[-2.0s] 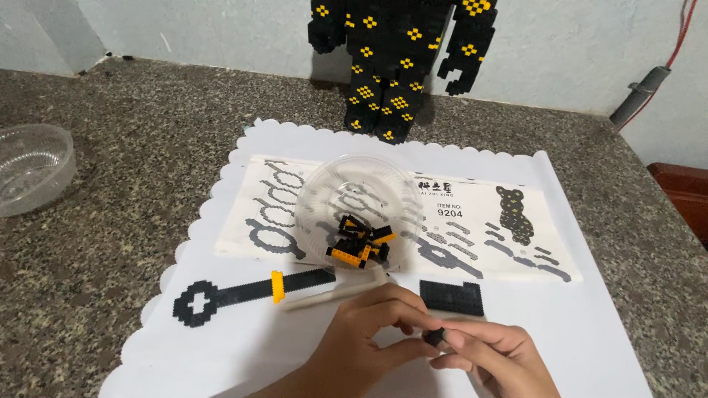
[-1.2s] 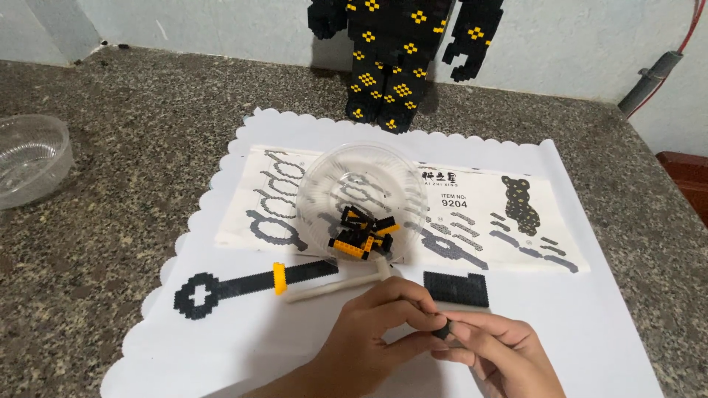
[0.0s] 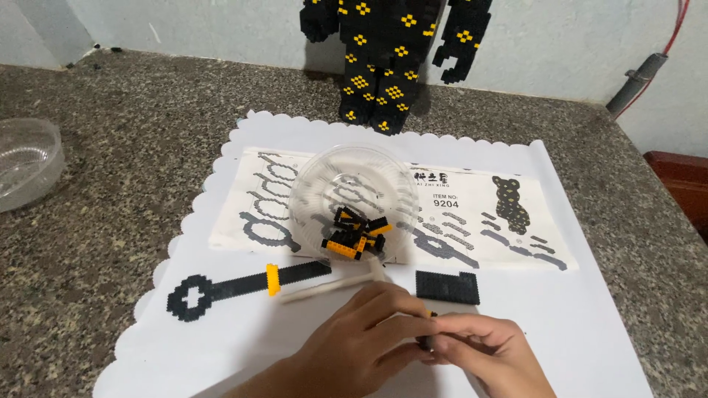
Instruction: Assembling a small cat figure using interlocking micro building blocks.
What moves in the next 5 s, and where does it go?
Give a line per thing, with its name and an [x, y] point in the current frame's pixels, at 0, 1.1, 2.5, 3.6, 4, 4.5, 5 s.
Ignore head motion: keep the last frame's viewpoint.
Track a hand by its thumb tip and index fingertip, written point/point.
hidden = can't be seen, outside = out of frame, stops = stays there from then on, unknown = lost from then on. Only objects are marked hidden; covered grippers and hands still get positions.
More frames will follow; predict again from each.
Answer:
small black and yellow block cluster: hidden hidden hidden hidden [392, 299] [392, 299] [407, 297]
small black oblong brick: [427, 343] [441, 308] [437, 339] [443, 323] [435, 329] [423, 337] [409, 345]
left hand: [425, 343]/[438, 327] [419, 312]/[430, 300] [426, 337]/[427, 329] [403, 301]/[408, 296] [376, 289]/[378, 287] [368, 297]/[383, 287] [410, 307]/[420, 293]
right hand: [437, 345]/[427, 323] [447, 322]/[435, 294] [450, 341]/[451, 311] [446, 332]/[442, 315] [438, 342]/[425, 327] [418, 362]/[397, 353] [429, 340]/[432, 286]

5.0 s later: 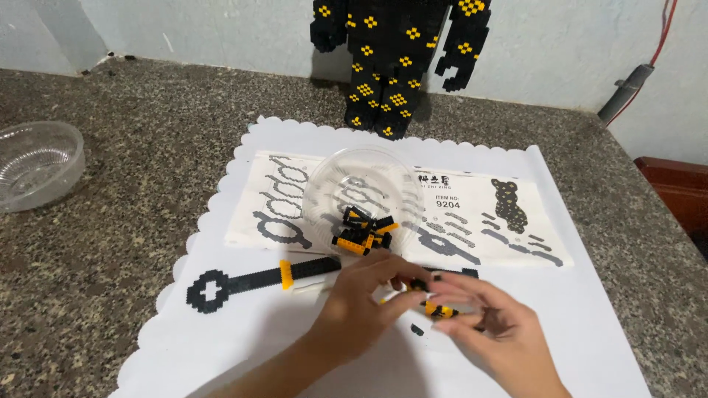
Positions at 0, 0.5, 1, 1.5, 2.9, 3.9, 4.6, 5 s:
small black and yellow block cluster: [417, 285] [437, 307] [442, 305] [438, 305] [441, 305] [439, 301] [438, 309] [434, 320]
left hand: [420, 295]/[429, 281] [434, 302]/[434, 293] [434, 310]/[443, 293] [431, 307]/[435, 300] [428, 306]/[435, 300] [419, 312]/[428, 313] [431, 319]/[421, 331] [401, 292]/[397, 293]
right hand: [437, 327]/[439, 277] [436, 337]/[434, 292] [441, 324]/[438, 290] [432, 323]/[431, 294] [452, 309]/[446, 294] [449, 311]/[444, 299] [447, 311]/[438, 303] [442, 321]/[435, 307]

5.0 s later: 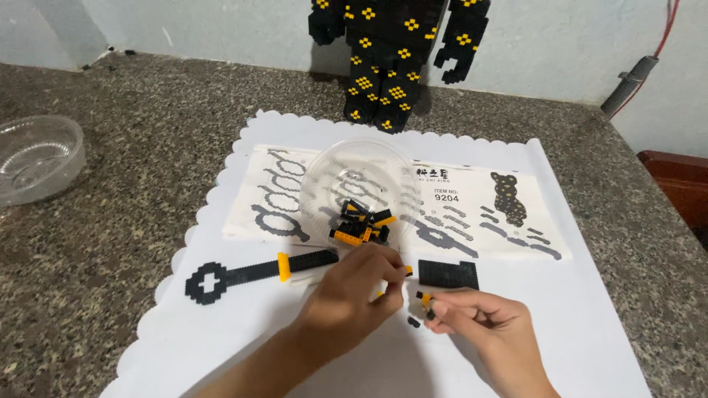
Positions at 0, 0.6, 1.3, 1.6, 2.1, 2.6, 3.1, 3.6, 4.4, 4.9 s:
small black and yellow block cluster: [430, 313] [436, 298] [477, 261] [464, 265] [445, 286] [440, 290] [439, 290] [443, 309] hidden hidden
left hand: [397, 284]/[392, 284] [419, 295]/[431, 274] [407, 299]/[409, 283] [401, 291]/[408, 288] [430, 289]/[439, 279] [434, 297]/[432, 294] [431, 294]/[430, 288] [438, 312]/[437, 301] [376, 260]/[385, 256] [376, 247]/[381, 246]
right hand: [438, 313]/[432, 300] [449, 300]/[431, 284] [489, 265]/[480, 249] [478, 273]/[471, 251] [459, 289]/[454, 270] [450, 296]/[444, 282] [442, 301]/[438, 286] [452, 317]/[446, 307] [462, 284]/[450, 266] [404, 296]/[396, 286]

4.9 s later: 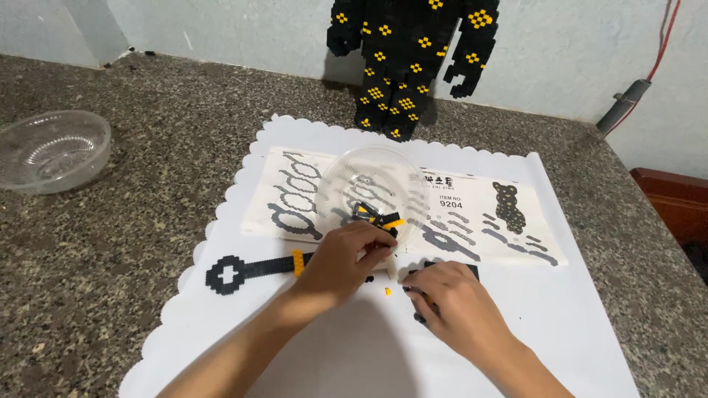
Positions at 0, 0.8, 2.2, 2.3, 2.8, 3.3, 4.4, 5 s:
small black and yellow block cluster: hidden [443, 296] [440, 309] [441, 311] [441, 314] [435, 305] [453, 261] [454, 260]
left hand: [390, 247]/[393, 247] [438, 296]/[432, 292] [435, 307]/[435, 299] [435, 309]/[437, 301] [436, 311]/[436, 306] [432, 304]/[427, 302] [334, 242]/[335, 240] [352, 273]/[377, 269]
right hand: [413, 295]/[405, 286] [448, 302]/[449, 294] [443, 318]/[449, 303] [442, 318]/[449, 303] [443, 320]/[448, 303] [439, 311]/[435, 293] [458, 267]/[451, 257] [459, 267]/[449, 252]

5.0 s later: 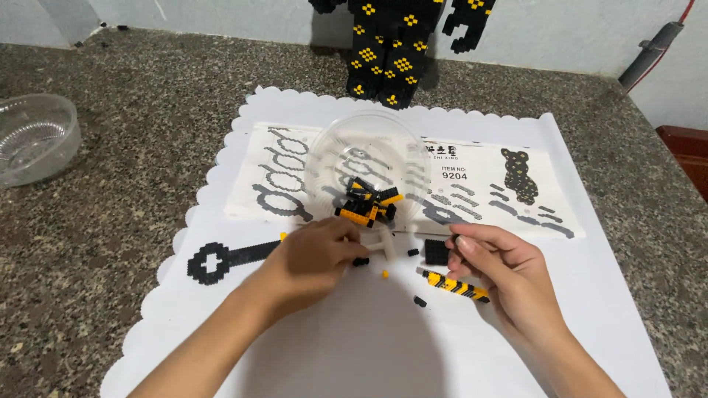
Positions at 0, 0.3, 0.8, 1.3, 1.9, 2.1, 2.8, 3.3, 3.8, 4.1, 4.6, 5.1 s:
small black and yellow block cluster: [456, 239] [466, 234] [456, 243] [442, 263] [427, 284] [426, 286] [422, 310] [417, 278] [417, 274] [417, 272] [418, 269] [425, 277]
small black stepped block piece: [361, 261] [361, 266] [379, 261] [403, 254] [421, 282] [421, 285] [419, 310] [412, 277] hidden hidden hidden hidden
left hand: [345, 257]/[373, 251] [356, 259]/[361, 260] [389, 256]/[394, 251] [395, 257]/[397, 247] [416, 285]/[418, 272] [416, 286]/[414, 279] [412, 314]/[409, 301] [408, 284]/[395, 286] [388, 249]/[401, 243] [397, 257]/[408, 247] [418, 281]/[425, 260] [417, 281]/[426, 264]
right hand: [462, 246]/[451, 230] [474, 240]/[460, 226] [464, 249]/[456, 239] [443, 278]/[440, 255] [429, 302]/[433, 265] [430, 299]/[431, 264] [427, 315]/[423, 280] [441, 295]/[435, 249] [440, 293]/[417, 275] [438, 282]/[428, 266] [446, 279]/[432, 260] [452, 280]/[438, 255]

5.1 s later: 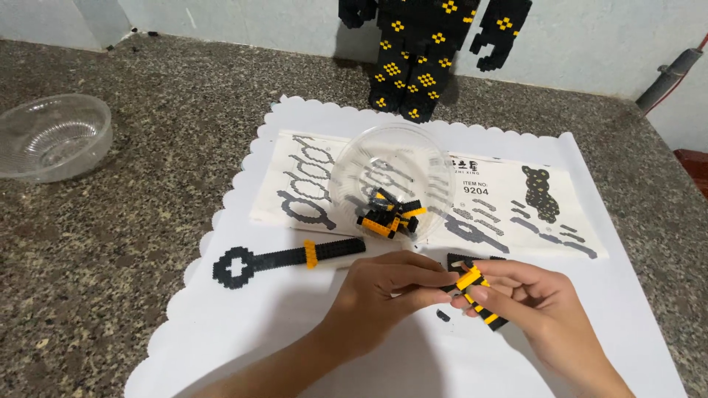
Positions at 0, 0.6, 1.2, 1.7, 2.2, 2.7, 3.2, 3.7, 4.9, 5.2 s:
black and yellow striped block assembly: [479, 296] [476, 296] [476, 296] [476, 296] [478, 296] [476, 298] [476, 307] [476, 308] [493, 317] [496, 316]
small black and yellow block cluster: [451, 290] [451, 290] [451, 289] [451, 289] [452, 289] [454, 291] [454, 287] [451, 286] [447, 303] [448, 306]
left hand: [445, 293]/[455, 276] [443, 290]/[453, 282] [444, 290]/[450, 279] [443, 290]/[450, 283] [443, 292]/[448, 282] [445, 288]/[448, 300] [440, 295]/[454, 289] [442, 299]/[450, 290] [447, 308]/[450, 289] [451, 313]/[452, 300]
right hand: [477, 293]/[462, 268] [470, 310]/[467, 291] [470, 310]/[470, 291] [470, 311]/[471, 292] [471, 312]/[470, 291] [465, 310]/[466, 290] [470, 308]/[464, 277] [467, 304]/[453, 278] [467, 322]/[461, 294] [469, 321]/[460, 298]

